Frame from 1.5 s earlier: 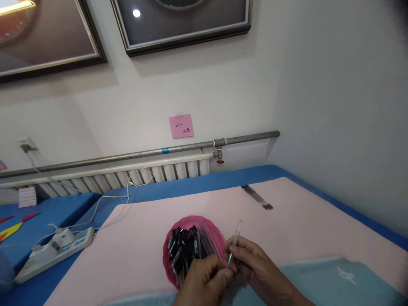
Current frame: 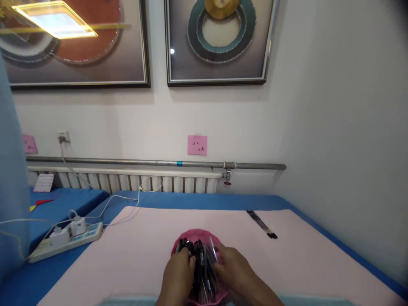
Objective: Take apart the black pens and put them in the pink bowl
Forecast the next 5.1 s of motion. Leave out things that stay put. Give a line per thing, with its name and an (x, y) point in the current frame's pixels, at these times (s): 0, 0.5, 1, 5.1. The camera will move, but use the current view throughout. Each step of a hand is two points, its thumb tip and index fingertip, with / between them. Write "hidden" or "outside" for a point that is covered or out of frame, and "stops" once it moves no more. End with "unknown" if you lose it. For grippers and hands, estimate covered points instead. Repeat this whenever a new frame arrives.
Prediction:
black pen with clear barrel: (259, 225) (259, 225) (250, 227) (210, 260)
left hand: (192, 256)/(193, 260) (189, 253)/(194, 256) (190, 254)/(194, 258) (201, 242)/(195, 240)
right hand: (218, 264)/(209, 255) (263, 236)/(257, 235) (260, 237)/(254, 235) unknown

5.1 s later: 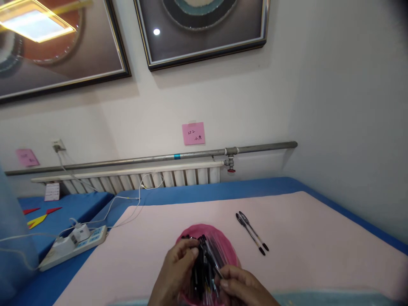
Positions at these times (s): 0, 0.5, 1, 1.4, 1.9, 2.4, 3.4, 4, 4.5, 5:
black pen with clear barrel: (211, 263) (213, 270) (221, 274) (219, 275) (238, 254) (240, 252) (242, 249) (221, 285) (237, 288) hidden
black pen with clear barrel: (251, 234) (251, 234) (251, 234) (251, 234) (251, 234) (251, 234) (251, 234) (251, 234) (251, 234) (246, 227)
left hand: (199, 244)/(195, 240) (196, 240)/(195, 251) (192, 241)/(192, 240) (210, 250)/(216, 257) (234, 288)/(228, 290) (231, 269)/(230, 295) (226, 265)/(220, 280) (209, 248)/(213, 256) (171, 232)/(172, 243) (190, 242)/(192, 242)

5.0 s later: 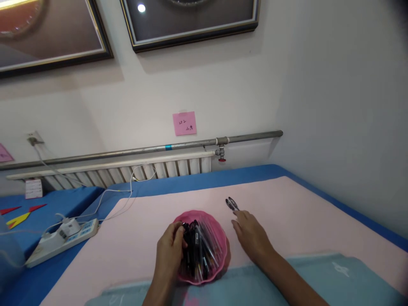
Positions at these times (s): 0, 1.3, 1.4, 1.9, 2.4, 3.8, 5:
black pen with clear barrel: (233, 209) (199, 257) (209, 271) (206, 258) (206, 263) (226, 274) (222, 269)
left hand: (182, 227)/(184, 227) (178, 220)/(183, 230) (167, 217)/(172, 228) (193, 230)/(199, 230) (190, 228)/(194, 230) (181, 222)/(181, 226) (194, 233)/(193, 238)
right hand: (234, 221)/(229, 216) (211, 276)/(214, 275) (214, 280)/(216, 276) (212, 263)/(215, 274) (211, 262)/(210, 275) (221, 263)/(224, 263) (215, 251)/(219, 259)

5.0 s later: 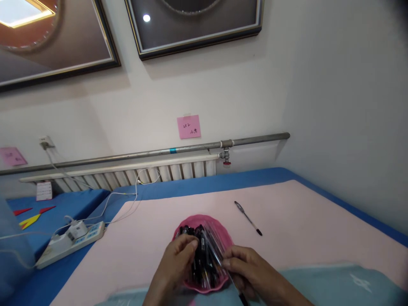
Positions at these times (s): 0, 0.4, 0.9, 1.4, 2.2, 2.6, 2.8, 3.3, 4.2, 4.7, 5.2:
black pen with clear barrel: (232, 277) (231, 243) (234, 240) (234, 237) (227, 250) (213, 278) (234, 285) hidden hidden hidden hidden
black pen with clear barrel: (248, 218) (248, 218) (248, 218) (248, 218) (248, 218) (248, 218) (248, 218) (248, 218) (216, 268) (225, 264) (218, 269)
left hand: (201, 239)/(200, 243) (234, 273)/(229, 279) (235, 263)/(225, 271) (226, 252)/(230, 278) (203, 237)/(204, 238) (183, 226)/(185, 231) (161, 220)/(162, 228) (186, 228)/(188, 231) (195, 229)/(200, 233) (182, 226)/(180, 227) (199, 235)/(205, 232)
right hand: (223, 258)/(227, 266) (227, 240)/(233, 249) (230, 235)/(235, 247) (232, 236)/(233, 243) (225, 253)/(228, 261) (229, 298)/(223, 301) (228, 276)/(222, 279) (237, 230)/(232, 226) (225, 277)/(221, 283) (232, 268)/(231, 269) (231, 283)/(222, 290)

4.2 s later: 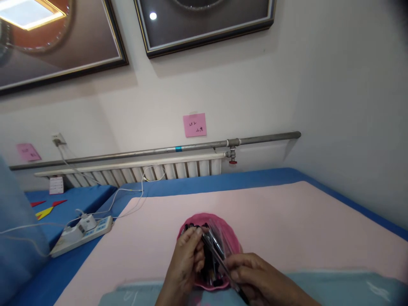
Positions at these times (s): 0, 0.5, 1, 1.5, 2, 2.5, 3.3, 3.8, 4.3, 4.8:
black pen with clear barrel: (224, 267) (232, 263) (225, 268) (228, 272) (230, 274) (229, 273) (253, 288) (235, 285) (234, 280) (230, 264)
left hand: (202, 227)/(206, 231) (188, 224)/(186, 224) (206, 233)/(211, 230) (203, 230)/(205, 231) (203, 231)/(206, 232) (203, 231)/(206, 233) (181, 221)/(173, 236) (205, 229)/(199, 242) (194, 234)/(194, 242) (198, 238)/(200, 244)
right hand: (232, 276)/(228, 282) (239, 268)/(238, 269) (238, 283)/(229, 288) (228, 266)/(221, 279) (227, 269)/(231, 275) (227, 262)/(224, 276) (246, 277)/(248, 282) (230, 275)/(229, 276) (226, 261)/(227, 262) (225, 252)/(226, 254)

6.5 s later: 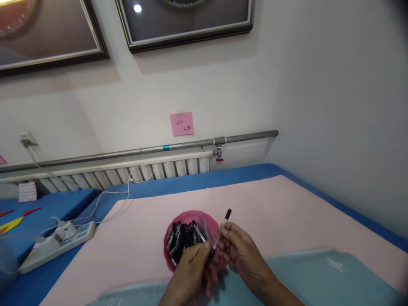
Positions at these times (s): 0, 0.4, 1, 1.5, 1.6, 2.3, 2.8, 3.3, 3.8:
pink plastic bowl: (193, 245) (193, 245) (193, 245) (193, 245) (193, 245) (195, 248) (190, 234) (182, 229) (182, 233)
black pen with clear barrel: (220, 233) (220, 233) (213, 258) (215, 269) (216, 270) hidden hidden hidden hidden
small black pen end cap: hidden hidden hidden hidden hidden hidden (215, 252) (205, 245) (210, 232)
left hand: (211, 240)/(217, 262) (212, 240)/(217, 260) (198, 231)/(202, 238) (195, 230)/(198, 238) (194, 229)/(195, 237) (201, 254)/(200, 259) (189, 261)/(192, 265) (183, 254)/(184, 258) (186, 259)/(188, 263)
right hand: (220, 228)/(222, 235) (220, 227)/(222, 235) (214, 251)/(213, 255) (215, 262)/(215, 265) (215, 264)/(216, 267) (222, 231)/(219, 236) (229, 244)/(225, 248) (203, 247)/(202, 244) (211, 233)/(209, 234)

